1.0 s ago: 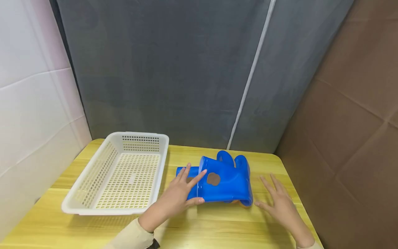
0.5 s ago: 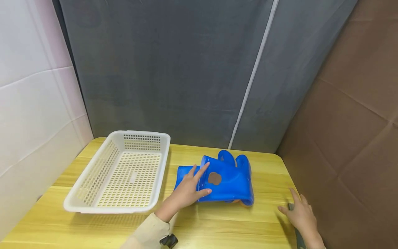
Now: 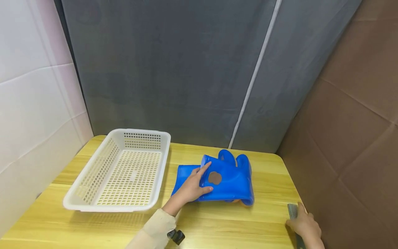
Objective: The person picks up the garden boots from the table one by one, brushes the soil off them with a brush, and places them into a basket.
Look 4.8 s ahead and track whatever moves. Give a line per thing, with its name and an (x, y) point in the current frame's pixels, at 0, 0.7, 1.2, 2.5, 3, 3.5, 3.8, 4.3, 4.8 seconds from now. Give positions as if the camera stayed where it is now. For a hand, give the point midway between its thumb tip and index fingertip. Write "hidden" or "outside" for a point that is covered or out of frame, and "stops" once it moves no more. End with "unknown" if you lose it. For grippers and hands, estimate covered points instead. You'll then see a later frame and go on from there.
blue rubber boot: (229, 181) (229, 182) (228, 181) (233, 182) (236, 189) (236, 195) (235, 195) stops
grey scrubbing brush: (297, 225) (295, 223) (295, 218) (280, 192) (267, 184) (260, 181) (253, 181) (244, 184) (238, 184)
brown patch of soil: (215, 178) (214, 178) (214, 178) (222, 177) (223, 183) (223, 189) (222, 190) stops
left hand: (203, 174) (201, 174) (201, 174) (206, 174) (208, 180) (209, 185) (208, 186) (206, 187) (206, 189)
right hand: (282, 211) (286, 220) (282, 221) (271, 191) (258, 182) (250, 179) (244, 180) (236, 183) (231, 183)

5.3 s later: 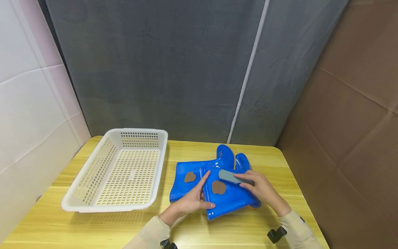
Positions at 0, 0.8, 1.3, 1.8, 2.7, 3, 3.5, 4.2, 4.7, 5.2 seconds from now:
grey scrubbing brush: (235, 179) (234, 182) (235, 187) (235, 191) (234, 179) (234, 183) (236, 190) (236, 179) (229, 184) (230, 191)
right hand: (228, 179) (227, 182) (229, 187) (230, 191) (228, 179) (230, 183) (231, 189) (230, 178) (223, 182) (225, 189)

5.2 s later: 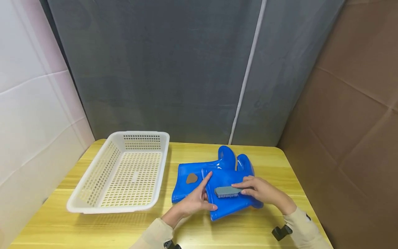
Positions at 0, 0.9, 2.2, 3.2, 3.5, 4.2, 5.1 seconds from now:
grey scrubbing brush: (232, 192) (235, 180) (235, 195) (234, 195) (235, 198) stops
brown patch of soil: (221, 190) (223, 188) (225, 203) (227, 204) (229, 208) hidden hidden
right hand: (227, 190) (228, 179) (230, 191) (227, 191) (228, 194) (229, 197) (231, 195)

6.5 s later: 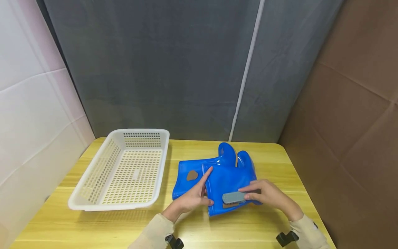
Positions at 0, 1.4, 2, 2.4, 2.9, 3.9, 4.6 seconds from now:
blue rubber boot: (233, 186) (232, 186) (233, 184) (233, 182) (234, 179) (239, 173) (242, 172)
grey scrubbing brush: (239, 197) (239, 209) (243, 194) (248, 187) (252, 184) (265, 174) (267, 175)
brown patch of soil: (230, 205) (211, 222) stops
left hand: (205, 183) (205, 182) (207, 180) (208, 177) (211, 171) (221, 157) (229, 155)
right hand: (232, 194) (231, 204) (237, 192) (241, 186) (245, 184) (258, 176) (260, 177)

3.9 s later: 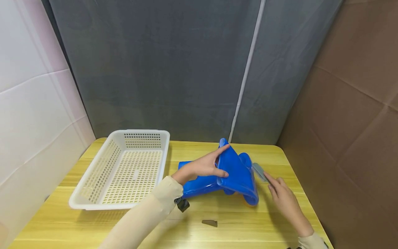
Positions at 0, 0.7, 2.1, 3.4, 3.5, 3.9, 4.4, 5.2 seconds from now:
blue rubber boot: (238, 174) (240, 173) (248, 173) (254, 175) (253, 175) (252, 177) (251, 175) (255, 176)
grey scrubbing brush: (264, 176) (265, 176) (272, 176) (277, 179) (278, 179) (276, 179) (275, 179) (278, 181)
left hand: (221, 159) (228, 156) (247, 149) (265, 151) (267, 154) (266, 164) (265, 166) (270, 170)
right hand: (256, 177) (259, 178) (265, 178) (270, 180) stops

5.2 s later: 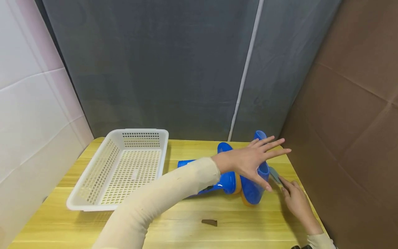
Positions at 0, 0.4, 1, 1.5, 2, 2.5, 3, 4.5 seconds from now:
blue rubber boot: (256, 174) (255, 175) (253, 174) (252, 175) (253, 175) (253, 175) (252, 176) (252, 183)
left hand: (270, 169) (270, 156) (268, 152) (267, 152) (261, 144) (256, 141) (263, 155) (264, 165)

